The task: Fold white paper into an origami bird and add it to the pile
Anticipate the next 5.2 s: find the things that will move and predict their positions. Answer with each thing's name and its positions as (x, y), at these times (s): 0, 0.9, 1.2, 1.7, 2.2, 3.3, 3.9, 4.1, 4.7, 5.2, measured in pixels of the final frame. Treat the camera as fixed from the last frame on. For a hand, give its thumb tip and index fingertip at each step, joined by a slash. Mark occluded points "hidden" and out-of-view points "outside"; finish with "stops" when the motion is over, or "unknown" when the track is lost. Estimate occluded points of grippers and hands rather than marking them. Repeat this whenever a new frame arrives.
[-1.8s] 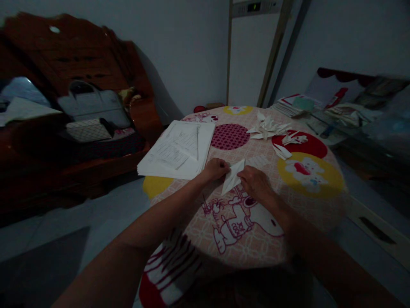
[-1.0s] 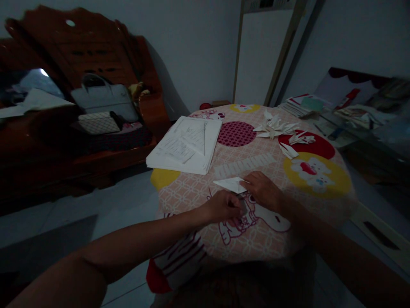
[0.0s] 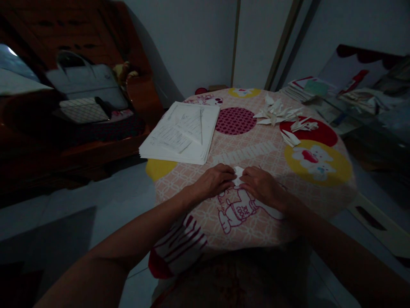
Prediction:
left hand: (233, 184)/(238, 180) (231, 180)/(232, 182) (233, 181)/(236, 182) (233, 177)/(230, 179) (233, 178)/(228, 179) (230, 176)/(228, 179) (233, 178)/(233, 179) (236, 185)/(238, 184) (235, 188)/(239, 183) (222, 189)/(231, 185)
right hand: (243, 183)/(242, 185) (244, 179)/(243, 185) (243, 182)/(243, 188) (243, 179)/(246, 185) (244, 178)/(244, 182) (243, 177)/(244, 180) (243, 177)/(243, 180) (244, 178)/(244, 181) (250, 176)/(245, 176) (239, 180)/(238, 180)

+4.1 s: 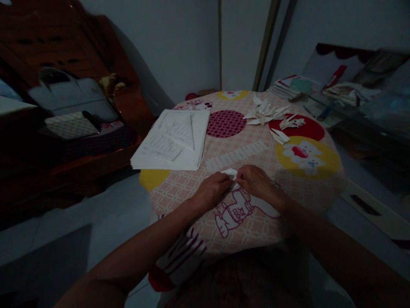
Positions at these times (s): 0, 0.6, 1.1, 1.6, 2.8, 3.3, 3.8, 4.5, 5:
white folded origami paper: (231, 175) (233, 178) (227, 178) (229, 177) (235, 182) (232, 162) stops
left hand: (231, 188)/(233, 186) (230, 191)/(234, 185) (218, 192)/(227, 188) (214, 192)/(224, 186) (222, 182)/(222, 176) (229, 159)/(216, 142) (234, 161)/(228, 151) (234, 162)/(232, 153) (234, 163)/(232, 153)
right hand: (239, 179)/(239, 182) (244, 176)/(239, 178) (234, 182)/(233, 182) (244, 182)/(239, 183) (234, 178)/(235, 173) (235, 162)/(239, 157) (234, 163)/(237, 164) (234, 163)/(232, 164) (235, 163)/(233, 167)

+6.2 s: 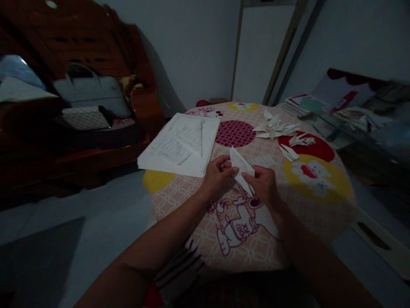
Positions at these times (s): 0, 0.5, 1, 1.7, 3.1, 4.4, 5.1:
white folded origami paper: (242, 171) (242, 186) (245, 188) (245, 188) (244, 186) (240, 188) (239, 189)
left hand: (238, 168)/(233, 159) (239, 199)/(243, 194) (240, 198)/(242, 197) (239, 192)/(237, 194) (243, 200)/(242, 199) (230, 204)/(234, 205) (242, 183)/(242, 183)
right hand: (243, 173)/(244, 178) (247, 193)/(246, 196) (250, 197)/(248, 201) (250, 193)/(251, 197) (251, 192)/(250, 194) (251, 195)/(246, 194) (250, 196)/(248, 201)

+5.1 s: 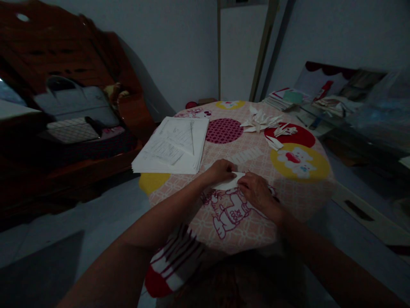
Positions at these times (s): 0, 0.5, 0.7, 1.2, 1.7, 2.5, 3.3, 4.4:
white folded origami paper: (231, 181) (232, 176) (233, 178) (239, 185) (235, 186) (234, 184) (234, 185) (237, 184)
left hand: (233, 176)/(234, 176) (230, 173)/(224, 171) (230, 179)/(221, 175) (230, 195)/(237, 194) (231, 192)/(234, 188) (229, 185)/(231, 189) (229, 184)/(226, 185) (229, 185)/(237, 186)
right hand: (241, 186)/(240, 191) (236, 176)/(239, 177) (236, 175)/(238, 172) (237, 178)/(231, 179) (241, 184)/(235, 189) (240, 186)/(240, 191) (241, 185)/(241, 190) (245, 186)/(245, 189)

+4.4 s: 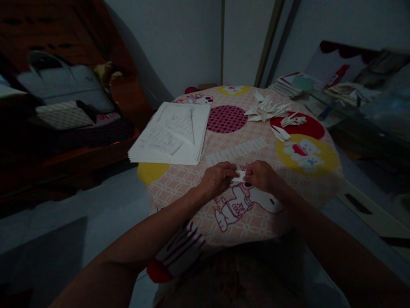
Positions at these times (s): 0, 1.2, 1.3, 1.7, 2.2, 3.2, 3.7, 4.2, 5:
white folded origami paper: (240, 176) (237, 176) (238, 176) (236, 176) (236, 176) (234, 176) (238, 173) (236, 140) (237, 142)
left hand: (231, 177)/(239, 178) (228, 178)/(237, 181) (228, 178)/(237, 181) (228, 178)/(237, 181) (230, 178)/(234, 176) (233, 170)/(236, 170) (235, 174)/(232, 176) (238, 140)/(231, 143) (239, 140)/(231, 146)
right hand: (247, 179)/(247, 181) (245, 178)/(241, 180) (246, 179)/(243, 180) (244, 177)/(241, 178) (238, 179)/(238, 179) (241, 179)/(240, 179) (241, 176)/(246, 179) (235, 138)/(238, 146) (237, 140)/(241, 149)

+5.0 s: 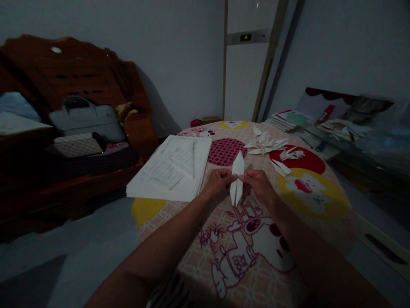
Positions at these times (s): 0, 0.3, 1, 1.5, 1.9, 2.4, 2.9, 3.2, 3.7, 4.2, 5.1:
right hand: (238, 177)/(242, 185) (238, 177)/(241, 186) (238, 179)/(243, 188) (236, 181)/(240, 190) (248, 170)/(248, 166) (243, 177)/(242, 175) (242, 179)/(238, 178) (241, 179)/(237, 178) (242, 179)/(238, 179) (239, 177)/(240, 168) (239, 179)/(238, 174)

